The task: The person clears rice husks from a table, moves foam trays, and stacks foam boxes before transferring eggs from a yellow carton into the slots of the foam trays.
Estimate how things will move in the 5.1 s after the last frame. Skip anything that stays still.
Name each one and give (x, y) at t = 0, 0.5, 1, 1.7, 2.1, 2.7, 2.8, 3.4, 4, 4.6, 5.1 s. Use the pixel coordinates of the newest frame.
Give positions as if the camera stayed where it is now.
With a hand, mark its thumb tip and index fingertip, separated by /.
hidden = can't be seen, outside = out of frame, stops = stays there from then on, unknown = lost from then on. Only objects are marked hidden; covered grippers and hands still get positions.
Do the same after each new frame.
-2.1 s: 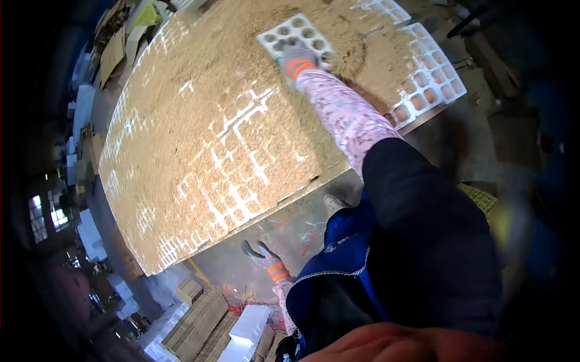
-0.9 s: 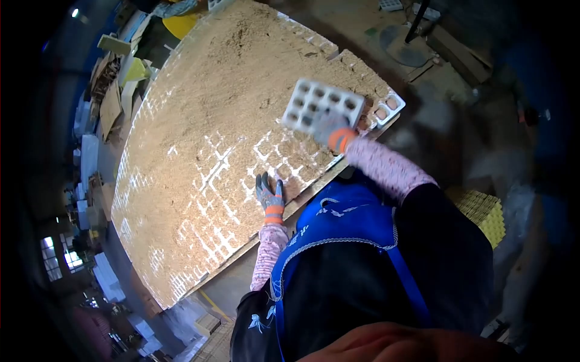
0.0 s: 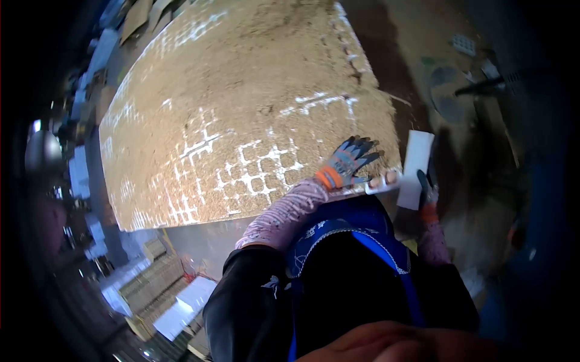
white foam tray with round holes: (415, 169) (363, 22) (335, 23) (428, 159) (386, 170) (320, 170) (297, 205) (328, 154) (276, 81) (318, 10) (215, 68)
left hand: (360, 168)/(365, 139) (194, 76)/(182, 85) (290, 56)/(271, 51) (386, 192)/(382, 163) (316, 200)/(318, 181) (243, 189)/(231, 179) (235, 186)/(224, 178) (257, 170)/(243, 167) (271, 157)/(248, 157) (269, 162)/(245, 161) (277, 159)/(253, 158)
right hand: (419, 172)/(426, 157) (355, 32)/(351, 26) (333, 35)/(328, 20) (413, 171)/(423, 150) (361, 179)/(380, 157) (303, 201)/(311, 177) (298, 222)/(291, 201) (339, 172)/(329, 159) (278, 102)/(281, 98) (299, 21)/(289, 16) (205, 82)/(206, 72)

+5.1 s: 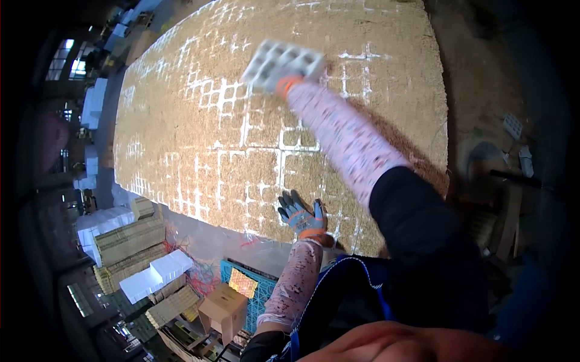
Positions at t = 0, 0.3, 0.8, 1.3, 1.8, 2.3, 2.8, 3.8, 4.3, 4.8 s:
white foam tray with round holes: (284, 69) (435, 84) (415, 222) (220, 317) (266, 320) (262, 328) (226, 318) hidden hidden hidden
left hand: (316, 201)/(290, 190) (306, 205)/(280, 196) (279, 278)/(261, 267) (245, 325)/(231, 319) (277, 325)/(281, 327) (268, 330)/(270, 330) (230, 306)/(233, 305) (137, 228)/(140, 228) (114, 176)/(114, 178) (111, 169)/(113, 168)
right hand: (266, 81)/(269, 68) (412, 74)/(413, 63) (387, 216)/(392, 199) (230, 336)/(219, 323) (244, 301)/(241, 296) (211, 297)/(211, 292) (198, 266)/(200, 261) (120, 202)/(123, 203) (125, 185)/(129, 186) (126, 185)/(130, 183)

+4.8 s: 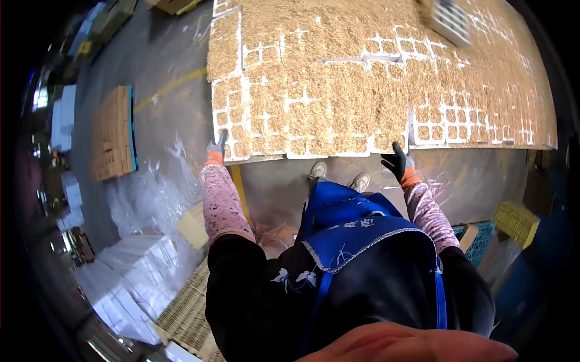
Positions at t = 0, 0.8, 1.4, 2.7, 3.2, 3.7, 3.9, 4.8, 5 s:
row of husk-filled foam trays: (310, 110) (301, 133) (298, 126) (532, 122) (513, 144) (386, 148) (327, 131) (319, 111) (327, 115)
left hand: (223, 133)/(219, 134) (212, 147)/(224, 147) (196, 149)/(215, 149) (495, 91)/(484, 92) (493, 164)/(477, 152) (267, 210)/(276, 199) (215, 172)/(229, 169) (232, 133)/(222, 141) (234, 134)/(218, 148)
right hand: (395, 149)/(392, 144) (392, 151)/(393, 147) (397, 142)/(397, 140) (556, 164)/(551, 156) (538, 159)/(534, 150) (475, 140)/(466, 131) (435, 130)/(427, 125) (415, 133)/(416, 130) (424, 140)/(424, 135)

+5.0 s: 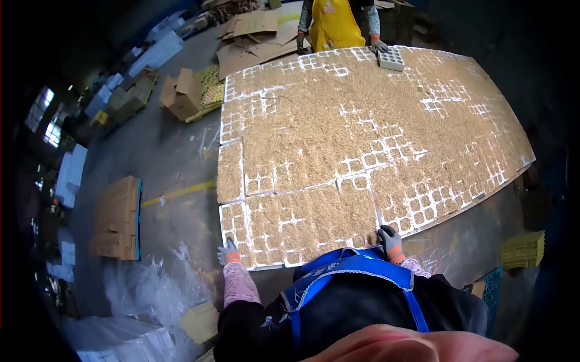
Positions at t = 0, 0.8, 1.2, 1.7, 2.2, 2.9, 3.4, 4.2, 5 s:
row of husk-filled foam trays: (301, 226) (337, 256) stops
tall stack of white foam trays: outside outside outside outside outside outside outside outside (503, 309)
left hand: (232, 240)/(219, 249) (360, 343)/(352, 346) outside outside outside outside outside outside (430, 254)/(426, 262)
right hand: (379, 231)/(380, 227) (403, 290)/(398, 290) (388, 326)/(386, 324) outside outside outside outside outside (430, 318)/(446, 293)

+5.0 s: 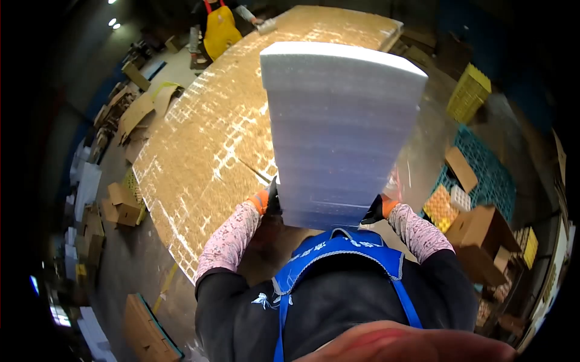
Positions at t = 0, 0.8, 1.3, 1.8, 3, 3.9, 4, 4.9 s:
tall stack of white foam trays: (337, 136) (292, 32) stops
white foam egg tray: hidden (348, 172) (348, 172) (348, 172) (362, 82) (377, 23) stops
left hand: (287, 171)/(300, 179) (299, 135)/(300, 129) (347, 158)/(344, 156) (371, 165)/(365, 160) (367, 101)/(365, 84) (394, 178)/(401, 178) (394, 189)/(398, 189) (438, 296)/(439, 289)
right hand: (361, 217)/(356, 185) (396, 166)/(390, 170) (376, 242)/(377, 238) (389, 203)/(394, 208) (396, 193)/(400, 195) (373, 255)/(371, 258) (364, 269)/(360, 271) (406, 352)/(417, 358)

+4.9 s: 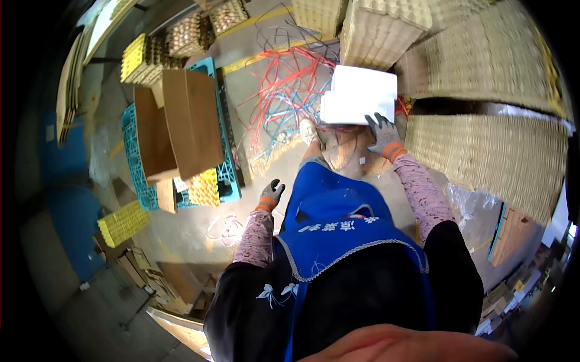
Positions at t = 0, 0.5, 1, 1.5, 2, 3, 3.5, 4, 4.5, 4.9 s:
double stack of white foam trays: (360, 96) (359, 100) (374, 117) (396, 135) (369, 145) (239, 295) (205, 315) (222, 346) (225, 347) (227, 340)
white foam egg tray: hidden hidden hidden hidden hidden (153, 306) (139, 318) (175, 358) (180, 343) (176, 327)
white foam egg tray: hidden hidden hidden hidden hidden hidden hidden hidden (185, 348) (178, 337)
left hand: (284, 186)/(278, 182) (276, 126)/(273, 130) (312, 108)/(308, 111) (332, 95)/(333, 97) (292, 98)/(300, 105) outside/(278, 359) outside/(246, 359) outside outside (175, 331)/(178, 335)
right hand: (370, 149)/(367, 117) (361, 101)/(371, 72) (383, 102)/(402, 88) (440, 139)/(434, 143) (429, 127)/(426, 123) (175, 297)/(170, 297) (150, 308)/(152, 308) (172, 351)/(173, 353) (176, 344)/(179, 344) (170, 328)/(174, 327)

